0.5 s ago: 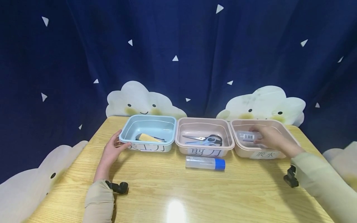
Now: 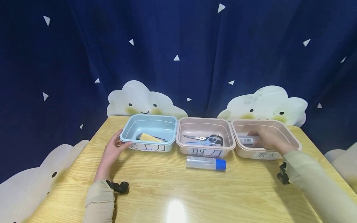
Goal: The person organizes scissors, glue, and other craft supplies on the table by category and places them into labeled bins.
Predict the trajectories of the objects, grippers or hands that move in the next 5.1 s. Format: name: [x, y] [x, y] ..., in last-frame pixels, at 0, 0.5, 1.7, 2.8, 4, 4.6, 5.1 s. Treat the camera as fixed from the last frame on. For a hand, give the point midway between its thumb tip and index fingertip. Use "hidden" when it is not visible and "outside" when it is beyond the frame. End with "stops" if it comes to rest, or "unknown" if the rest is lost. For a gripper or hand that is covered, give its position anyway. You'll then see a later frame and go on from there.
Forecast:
clear glue bottle with blue cap and label: [252, 141] hidden [253, 133] stops
clear glue bottle with blue cap: [206, 163] [206, 163] [206, 163] [206, 162] [225, 167] [249, 146] hidden

